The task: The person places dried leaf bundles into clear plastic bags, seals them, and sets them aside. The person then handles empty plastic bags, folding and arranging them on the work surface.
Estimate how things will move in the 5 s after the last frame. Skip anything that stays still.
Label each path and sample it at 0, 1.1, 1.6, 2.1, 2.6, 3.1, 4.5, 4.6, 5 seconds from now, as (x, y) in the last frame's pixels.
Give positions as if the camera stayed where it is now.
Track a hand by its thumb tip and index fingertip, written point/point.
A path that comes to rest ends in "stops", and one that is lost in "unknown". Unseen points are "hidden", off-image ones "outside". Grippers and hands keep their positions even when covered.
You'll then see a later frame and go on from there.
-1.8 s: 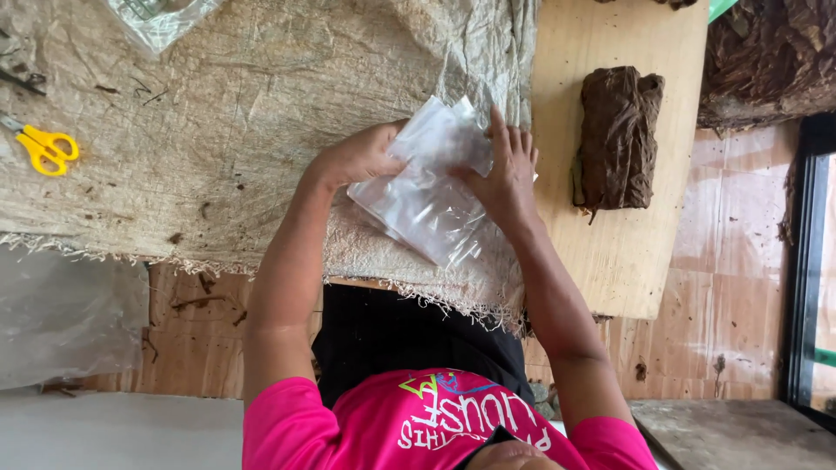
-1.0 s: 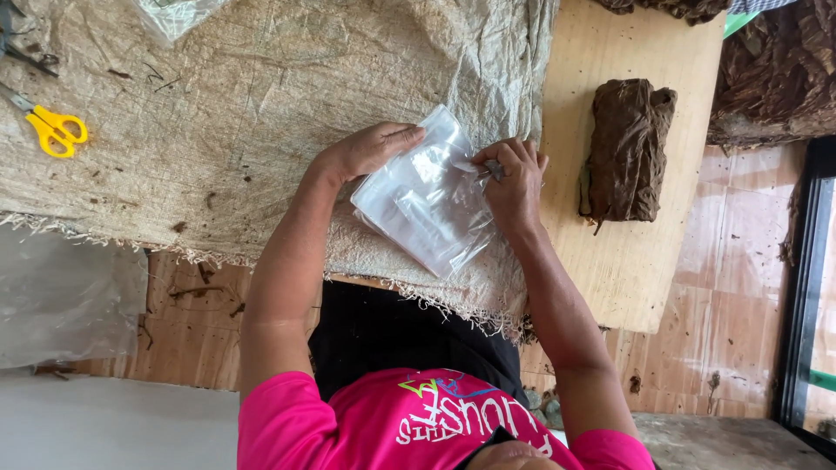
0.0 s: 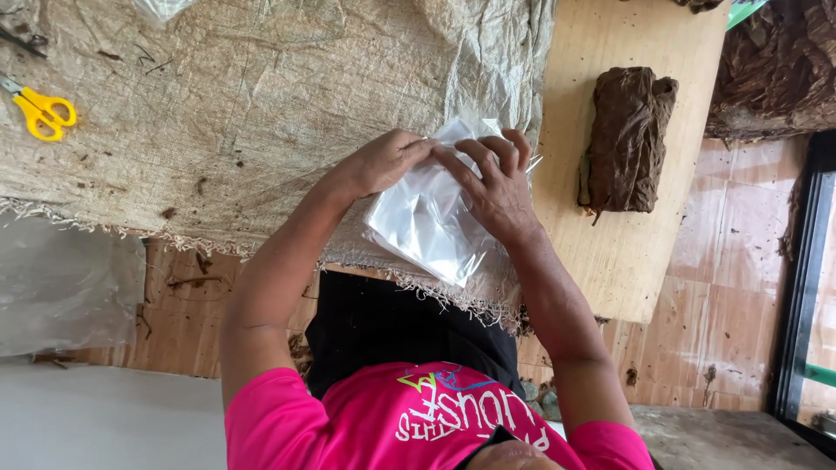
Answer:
folded stack of clear plastic bags: (426, 211) (248, 78) (240, 68) stops
loose clear plastic bag: (447, 206) (396, 161) (407, 159) (498, 158) (567, 164) (586, 192) (445, 87) (441, 89) (485, 61)
left hand: (428, 143)/(412, 179) (174, 29)/(180, 61) (437, 258)/(457, 125) (442, 163)/(454, 135) (529, 198)/(520, 201) (495, 253)/(522, 223) (458, 70)/(446, 17) (448, 70)/outside (397, 30)/outside
right hand: (456, 163)/(435, 149) (490, 161)/(498, 165) (492, 160)/(502, 161) (574, 151)/(567, 141) (564, 140)/(573, 110) (608, 155)/(600, 140) (453, 181)/(467, 176) (451, 195)/(466, 181) (467, 168)/(487, 130)

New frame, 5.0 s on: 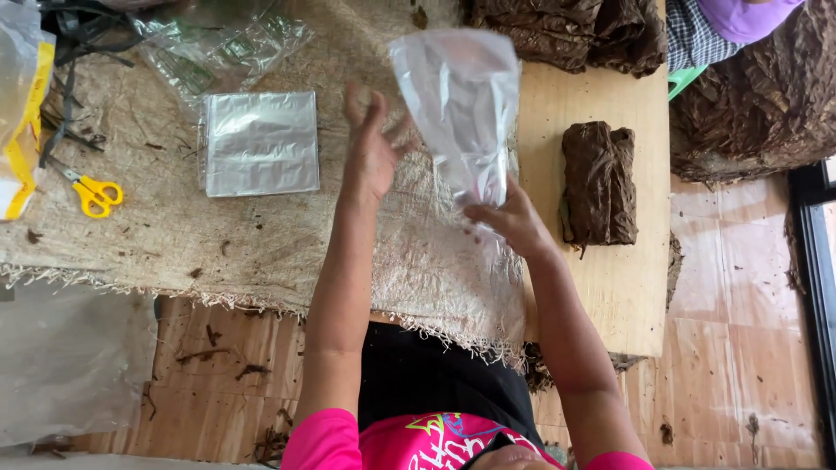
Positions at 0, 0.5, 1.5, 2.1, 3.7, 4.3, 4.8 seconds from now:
loose clear plastic bag: (460, 117) (448, 144) (478, 197) (471, 250) (448, 163) (415, 164) (427, 130)
left hand: (387, 99)/(355, 76) (458, 141)/(460, 142) (491, 179)/(484, 150) (486, 223)/(493, 217) (463, 167)/(430, 149) (391, 127)/(385, 110) (477, 155)/(500, 167)
right hand: (455, 204)/(469, 172) (466, 211)/(481, 159) (481, 188)/(534, 132) (522, 203)/(539, 135) (509, 175)/(464, 155) (459, 205)/(449, 215) (473, 197)/(471, 195)

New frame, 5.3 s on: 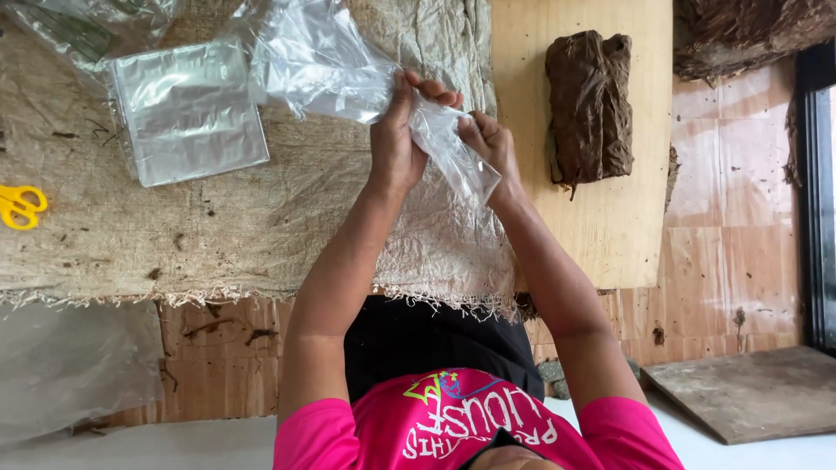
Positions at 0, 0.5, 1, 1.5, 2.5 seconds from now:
loose clear plastic bag: (359, 85) (327, 90) (301, 70) (252, 79) (294, 47)
left hand: (403, 81)/(421, 79) (344, 75)/(361, 69) (365, 73)/(389, 90) (312, 62)/(340, 67) (372, 74)/(400, 87)
right hand: (463, 120)/(465, 142) (420, 168)/(413, 134) (431, 167)/(423, 165) (541, 100)/(529, 81) (413, 170)/(416, 165)

